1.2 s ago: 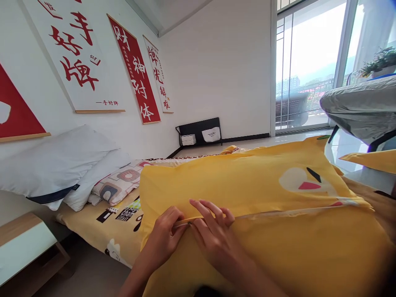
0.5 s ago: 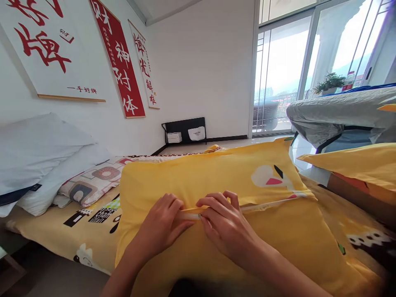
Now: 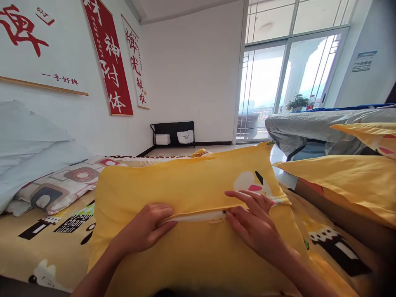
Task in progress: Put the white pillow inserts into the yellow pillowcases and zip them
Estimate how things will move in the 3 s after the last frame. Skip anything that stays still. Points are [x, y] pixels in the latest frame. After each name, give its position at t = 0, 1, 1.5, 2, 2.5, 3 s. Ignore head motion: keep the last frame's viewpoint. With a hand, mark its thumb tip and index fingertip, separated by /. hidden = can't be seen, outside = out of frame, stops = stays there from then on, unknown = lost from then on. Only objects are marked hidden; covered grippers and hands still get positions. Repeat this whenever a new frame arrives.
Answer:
pillow in yellow rabbit-print pillowcase: [195, 219] [186, 220] [182, 222] [186, 217] [184, 216] [184, 214]
left hand: [174, 222]/[162, 229] [220, 206]/[216, 216] [232, 215]/[213, 225] [232, 208]/[209, 220] [229, 204]/[208, 217] [227, 209]/[206, 220]
right hand: [232, 210]/[230, 218] [265, 218]/[259, 222] [292, 217]/[287, 221] [299, 215]/[297, 221] [295, 212]/[296, 220] [295, 209]/[295, 211]

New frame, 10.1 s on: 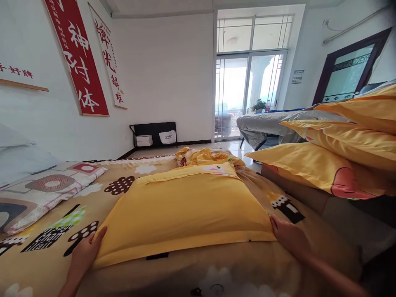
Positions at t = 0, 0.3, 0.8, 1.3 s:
pillow in yellow rabbit-print pillowcase: [184, 210] [188, 211] [187, 198] [189, 191]
right hand: [270, 220]/[270, 226] [266, 207]/[267, 210] [214, 176]/[212, 171] [193, 174]/[192, 172]

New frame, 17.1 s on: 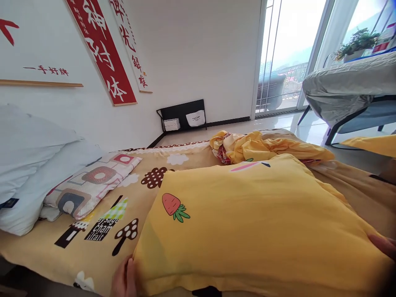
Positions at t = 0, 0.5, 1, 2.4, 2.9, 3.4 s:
pillow in yellow rabbit-print pillowcase: [247, 223] [244, 220] [245, 220] [241, 189] [245, 189] [246, 197]
left hand: [132, 259]/[133, 254] [150, 221]/[152, 213] [214, 197]/[213, 181] [135, 160]/[145, 159] [131, 147]/[130, 150] [102, 143]/[95, 148]

